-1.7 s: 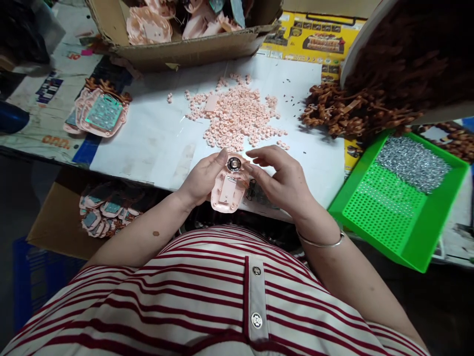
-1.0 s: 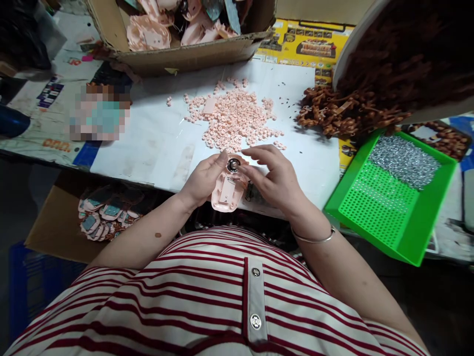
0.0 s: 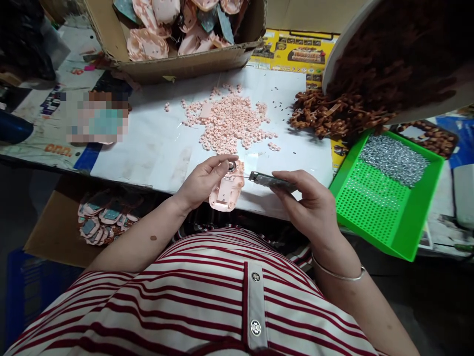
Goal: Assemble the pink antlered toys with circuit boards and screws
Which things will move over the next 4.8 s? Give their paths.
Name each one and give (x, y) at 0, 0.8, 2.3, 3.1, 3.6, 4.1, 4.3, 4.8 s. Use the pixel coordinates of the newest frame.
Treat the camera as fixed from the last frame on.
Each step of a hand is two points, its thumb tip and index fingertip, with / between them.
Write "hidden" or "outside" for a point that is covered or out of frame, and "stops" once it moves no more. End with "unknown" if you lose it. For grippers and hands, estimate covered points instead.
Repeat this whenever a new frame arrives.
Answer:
green circuit board: (272, 182) (263, 166) (252, 168) (255, 160) (252, 163) (257, 164) (261, 168) (250, 157)
left hand: (230, 163)/(236, 159) (239, 170)/(234, 171) (232, 175)/(226, 165) (231, 174)/(227, 159) (233, 174)/(229, 158) (234, 174)/(234, 159) (237, 175)/(236, 162) (236, 174)/(238, 166)
right hand: (273, 187)/(269, 178) (259, 170)/(269, 153) (249, 168)/(254, 161) (252, 167)/(258, 147) (251, 182)/(255, 149) (257, 181)/(260, 154) (258, 181)/(267, 161) (245, 168)/(253, 145)

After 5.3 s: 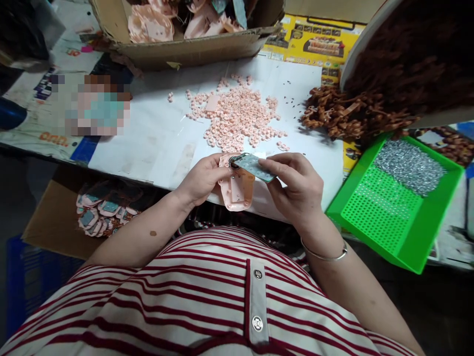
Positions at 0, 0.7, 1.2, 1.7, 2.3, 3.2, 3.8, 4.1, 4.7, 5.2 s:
green circuit board: (255, 167) (250, 170) (242, 182) (243, 182) (243, 180) (240, 183) (241, 183) (240, 184) (239, 186) (237, 182)
right hand: (266, 173)/(254, 165) (260, 179)/(250, 166) (248, 196)/(235, 185) (252, 195)/(245, 179) (247, 194)/(241, 182) (247, 195)/(240, 187) (244, 197)/(239, 186) (242, 200)/(238, 186) (236, 212)/(236, 192) (226, 203)/(238, 158)

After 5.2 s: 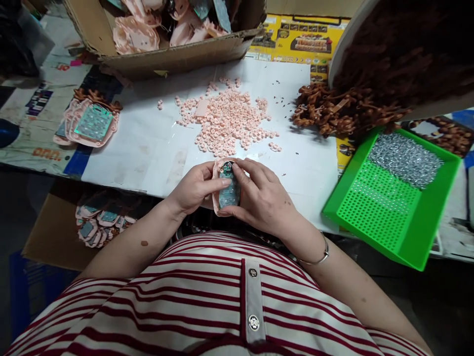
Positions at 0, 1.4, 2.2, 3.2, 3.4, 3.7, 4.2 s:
pink toy shell: (227, 187) (272, 185) (282, 186) (296, 181) (315, 178) (317, 184) (317, 184)
green circuit board: (229, 187) (271, 187) (282, 187) (296, 182) (315, 179) (317, 185) (316, 185)
left hand: (234, 182)/(237, 169) (294, 191)/(286, 164) (306, 189)/(292, 169) (316, 183)/(310, 167) (339, 178)/(329, 163) (342, 184)/(328, 169) (344, 186)/(327, 169)
right hand: (220, 209)/(227, 163) (271, 195)/(277, 170) (300, 211)/(298, 199) unknown

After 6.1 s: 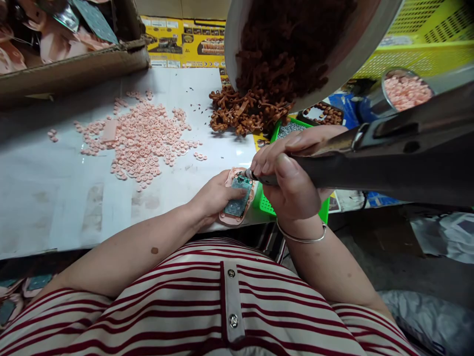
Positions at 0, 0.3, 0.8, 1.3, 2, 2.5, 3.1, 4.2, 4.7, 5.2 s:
pink toy shell: (238, 197) (238, 196) (237, 194) (236, 191) (235, 184) (234, 184) (234, 185) (169, 197) (165, 200) (159, 196)
green circuit board: (238, 198) (238, 197) (237, 195) (236, 192) (235, 185) (234, 185) (234, 186) (169, 198) (165, 202) (159, 197)
brown antler piece: hidden hidden hidden hidden hidden hidden hidden hidden (246, 87) (213, 161)
left hand: (254, 194)/(250, 179) (253, 193)/(249, 179) (252, 193)/(246, 180) (252, 189)/(245, 175) (250, 182)/(245, 168) (249, 181)/(243, 168) (249, 182)/(245, 168) (178, 194)/(182, 178) (174, 197)/(181, 183) (166, 192)/(172, 174)

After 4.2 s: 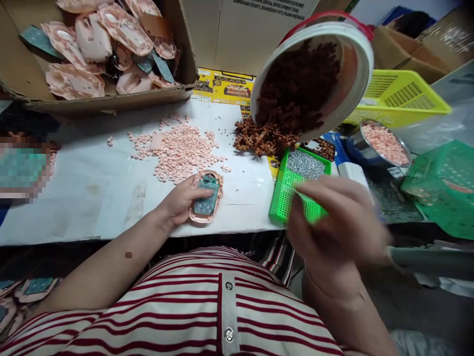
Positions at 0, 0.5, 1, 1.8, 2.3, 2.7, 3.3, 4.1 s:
pink toy shell: (206, 196) (196, 196) (195, 193) (194, 209) (194, 213) (194, 215) (196, 218) outside
green circuit board: (206, 197) (196, 197) (195, 194) (195, 210) (195, 214) (194, 216) (196, 218) (10, 159)
brown antler piece: hidden (270, 120) (244, 170) (213, 180) (212, 183) (212, 187) (215, 187) (14, 140)
left hand: (218, 192)/(215, 182) (216, 194)/(216, 185) (211, 189)/(210, 178) (210, 207)/(212, 194) (212, 214)/(215, 203) (211, 215)/(214, 203) (214, 219)/(214, 205) (33, 160)/outside

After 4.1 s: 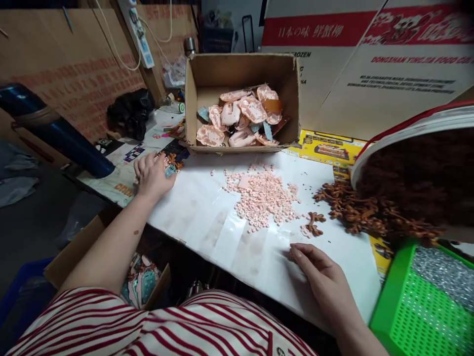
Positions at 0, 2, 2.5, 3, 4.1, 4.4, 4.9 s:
pink toy shell: (167, 168) (160, 161) stops
green circuit board: (170, 170) (153, 161) stops
brown antler piece: (174, 160) hidden hidden hidden hidden (174, 147) (174, 147)
bunch of pink shells with wired boards: (241, 117) (243, 121) (243, 118) (245, 113) (251, 101) (241, 159) (242, 186)
left hand: (176, 173)/(168, 155) (247, 103)/(242, 106) (249, 101)/(243, 109) (251, 98)/(248, 99) (268, 83)/(270, 75) (245, 143)/(242, 138) (244, 162)/(243, 153)
right hand: (292, 250)/(290, 250) (257, 96)/(262, 107) unknown

